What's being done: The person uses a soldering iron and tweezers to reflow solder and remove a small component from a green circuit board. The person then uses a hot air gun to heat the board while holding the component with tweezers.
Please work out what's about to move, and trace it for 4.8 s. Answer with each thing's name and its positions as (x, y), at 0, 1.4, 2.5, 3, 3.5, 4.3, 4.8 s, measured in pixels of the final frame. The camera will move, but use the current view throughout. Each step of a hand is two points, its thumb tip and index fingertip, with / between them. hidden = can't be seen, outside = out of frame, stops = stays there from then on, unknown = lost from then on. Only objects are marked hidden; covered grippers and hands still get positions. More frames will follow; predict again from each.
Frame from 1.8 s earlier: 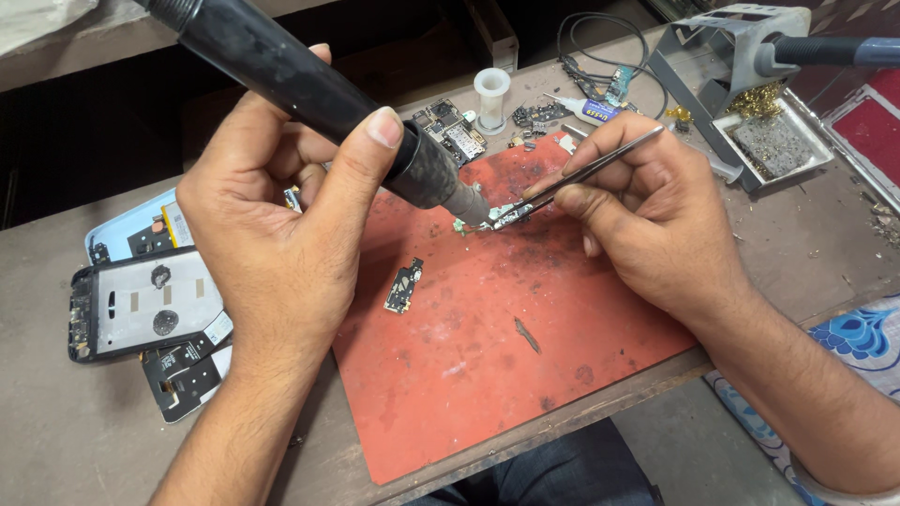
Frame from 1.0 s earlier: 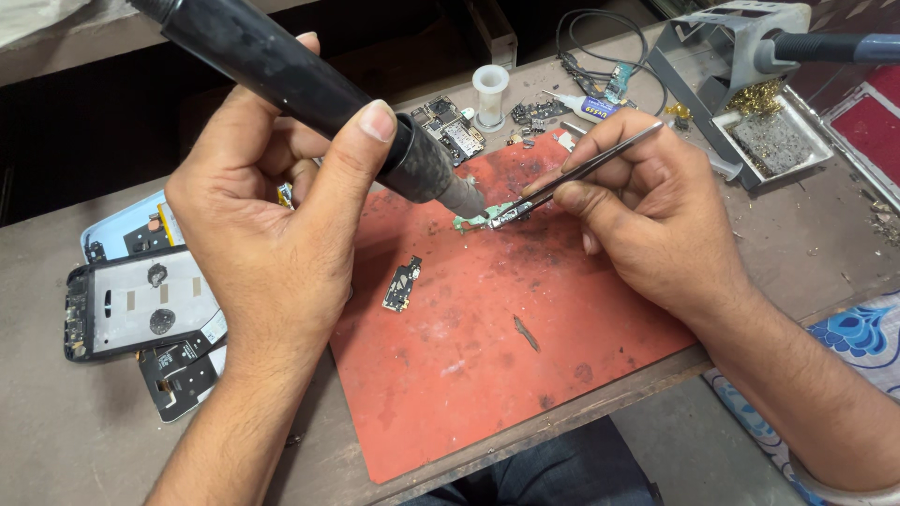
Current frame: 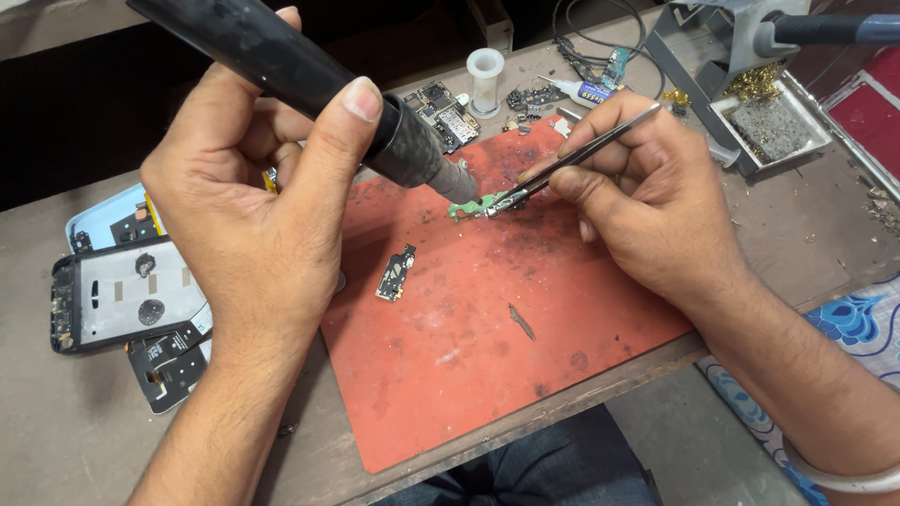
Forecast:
left hand: (360, 91)/(302, 24) (366, 95)/(311, 26) (372, 99)/(319, 33) stops

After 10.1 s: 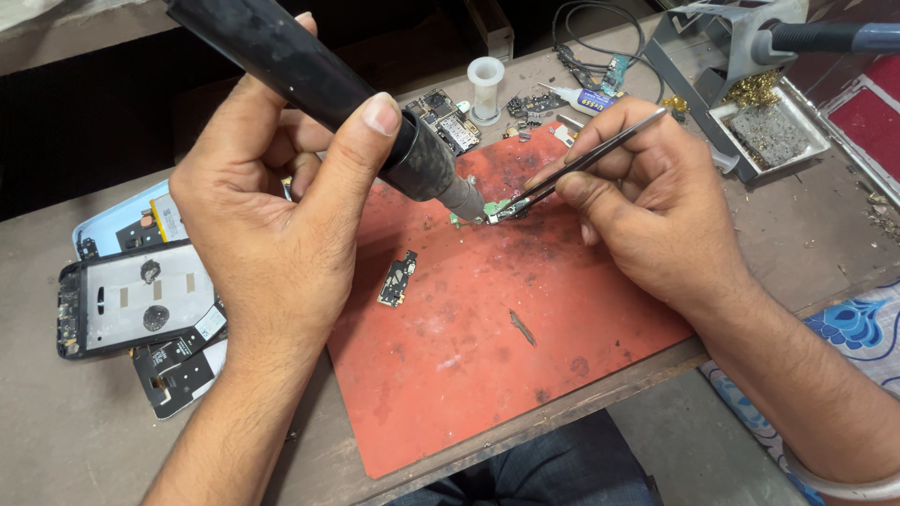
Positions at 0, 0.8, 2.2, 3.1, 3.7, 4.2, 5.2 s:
left hand: (379, 108)/(326, 34) (387, 115)/(324, 32) (402, 123)/(332, 26) (402, 125)/(332, 31) (404, 121)/(333, 26) (403, 121)/(333, 27) (397, 118)/(329, 22)

